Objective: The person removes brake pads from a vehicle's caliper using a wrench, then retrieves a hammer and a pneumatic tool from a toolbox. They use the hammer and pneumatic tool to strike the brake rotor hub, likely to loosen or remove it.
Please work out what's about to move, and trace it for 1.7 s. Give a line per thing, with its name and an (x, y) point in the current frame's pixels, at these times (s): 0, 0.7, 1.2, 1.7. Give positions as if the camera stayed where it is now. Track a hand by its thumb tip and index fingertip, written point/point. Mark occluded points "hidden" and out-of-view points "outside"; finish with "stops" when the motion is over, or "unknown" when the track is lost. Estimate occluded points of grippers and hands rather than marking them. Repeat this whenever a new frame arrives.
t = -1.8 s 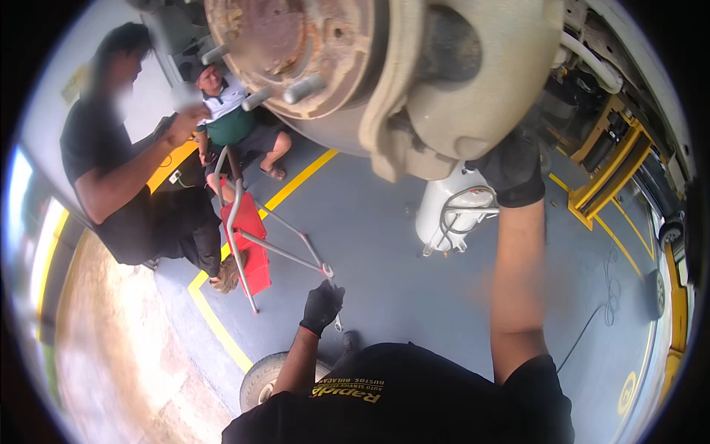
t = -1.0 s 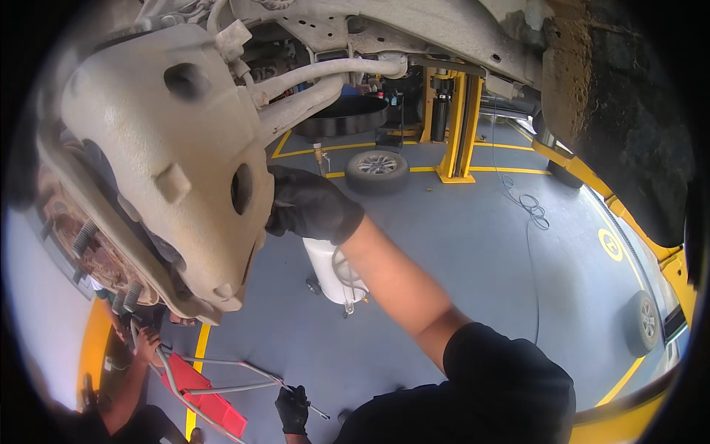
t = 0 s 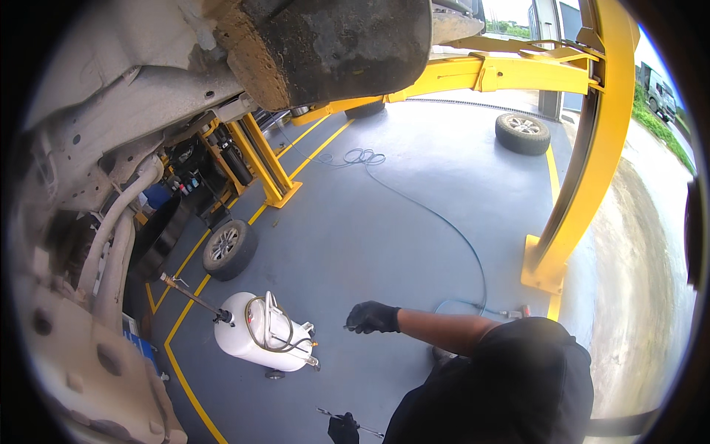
silver combination wrench: (351, 423) (398, 365) (404, 374) (394, 429)
small metal bolt: (348, 327) (417, 66) hidden hidden
left hand: (348, 413)/(350, 422) (397, 353)/(396, 361) (400, 362)/(401, 371) (380, 422)/(392, 427)
right hand: (351, 324)/(350, 324) (410, 61)/(409, 54) (396, 60)/(402, 51) (359, 238)/(349, 222)

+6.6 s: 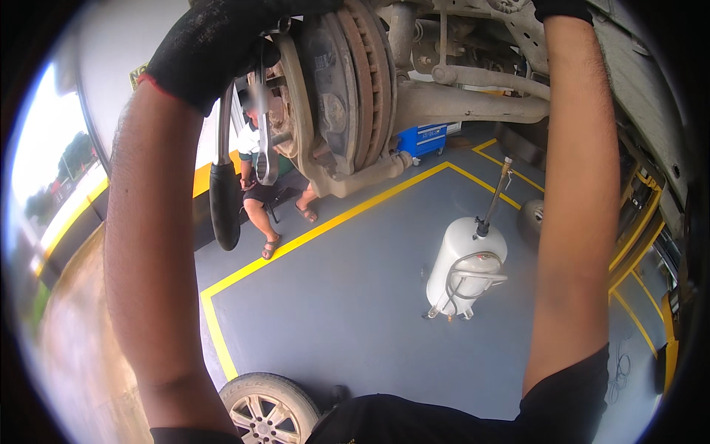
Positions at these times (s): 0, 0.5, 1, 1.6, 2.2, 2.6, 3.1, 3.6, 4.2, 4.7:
silver combination wrench: (264, 111) (256, 95) (271, 112) (274, 317) (299, 323) (392, 316) (474, 400) outside hidden hidden
black-handled ratchet with socket: (224, 155) (206, 157) (251, 174) (262, 347) (292, 341) (384, 353) (431, 426) outside hidden hidden
dusty beige brake caliper: hidden hidden hidden (495, 36) (532, 85) hidden hidden hidden hidden hidden
left hand: outside/(310, 4) outside/(298, 18) (276, 2)/(264, 18) (288, 303)/(282, 306) (305, 307)/(301, 313) (396, 312)/(395, 322) (482, 391)/(474, 396) (522, 426)/(516, 433) unknown

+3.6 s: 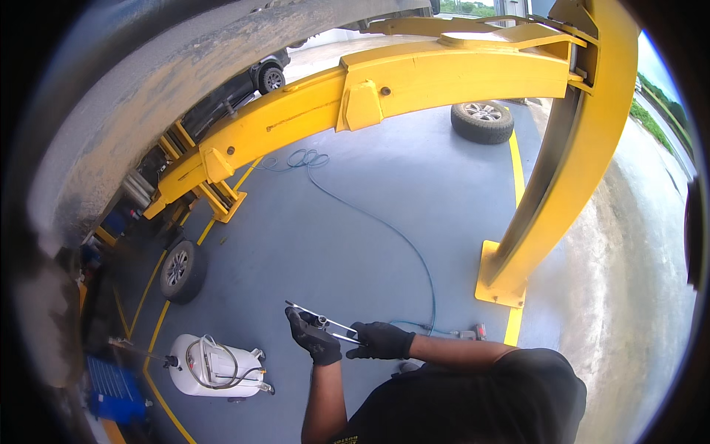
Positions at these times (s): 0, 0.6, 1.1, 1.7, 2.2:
silver combination wrench: (323, 319) (430, 27) (420, 39) (419, 41) (409, 42)
black-handled ratchet with socket: (349, 337) (447, 21) (424, 33) stops
left hand: (292, 314)/(305, 312) (405, 47)/(393, 14) (395, 41)/(379, 40) (384, 45)/(359, 55) (373, 93)/(349, 64)
right hand: (354, 345)/(358, 334) (465, 42)/(462, 18) (448, 32)/(431, 20) (425, 30)/(423, 32) (430, 3)/outside

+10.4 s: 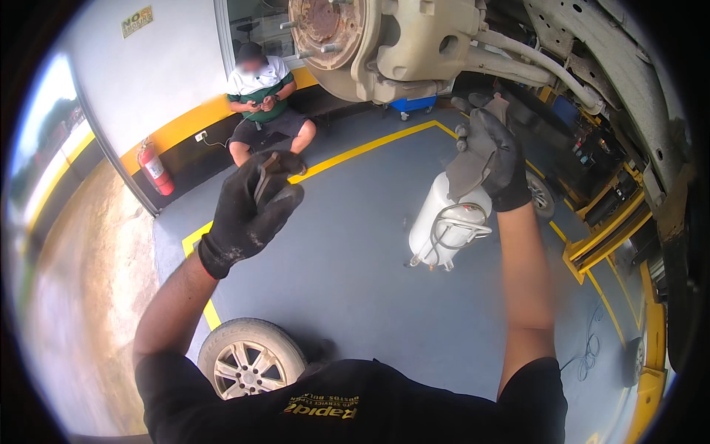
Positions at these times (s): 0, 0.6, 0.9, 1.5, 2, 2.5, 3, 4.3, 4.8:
worn brake pad: (264, 180) (313, 280) (302, 247) (272, 222) (276, 218) (265, 206) (272, 165) (415, 344) (510, 417)
worn brake pad: (475, 150) (369, 288) (330, 244) (288, 226) (294, 220) (276, 205) (278, 163) (357, 393) (381, 430)
left hand: (294, 189)/(292, 167) (299, 259)/(313, 251) (288, 225)/(307, 219) (269, 215)/(278, 193) (268, 208)/(282, 193) (256, 195)/(270, 194) (271, 164)/(275, 154) (398, 334)/(439, 354) (484, 413)/(515, 418)
right hand: (483, 115)/(471, 105) (375, 265)/(365, 264) (334, 218)/(327, 216) (280, 221)/(296, 200) (287, 219)/(299, 199) (272, 197)/(276, 185) (274, 155)/(278, 149) (360, 404)/(371, 397) (388, 435)/(394, 434)

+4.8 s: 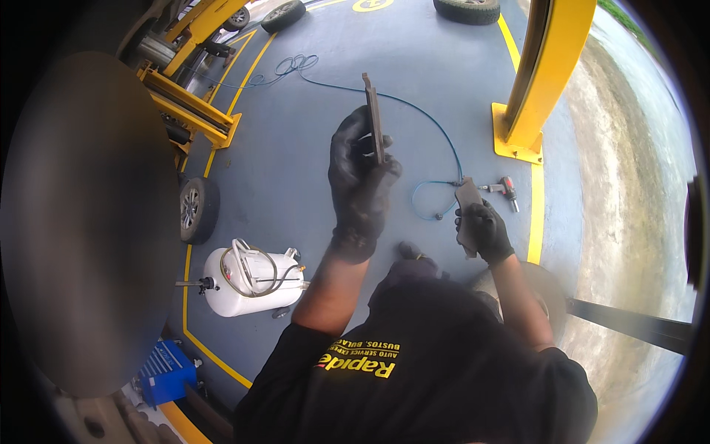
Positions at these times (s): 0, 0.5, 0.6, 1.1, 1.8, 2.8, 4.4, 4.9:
worn brake pad: (374, 124) (352, 63) (353, 54) (342, 84) hidden hidden hidden hidden
worn brake pad: (469, 216) (453, 153) (451, 147) (442, 127) (410, 92) hidden hidden hidden
left hand: (387, 161)/(372, 117) (365, 68)/(345, 38) (363, 55)/(341, 32) (321, 68)/(330, 64) (177, 44)/(171, 35) (219, 175)/(219, 172) (399, 335)/(395, 348) unknown
right hand: (469, 207)/(464, 201) (447, 160)/(448, 143) (445, 154)/(445, 136) (442, 117)/(432, 119) (409, 102)/(396, 79) (179, 20)/(176, 16) (348, 362)/(363, 362) (272, 438)/(269, 439)

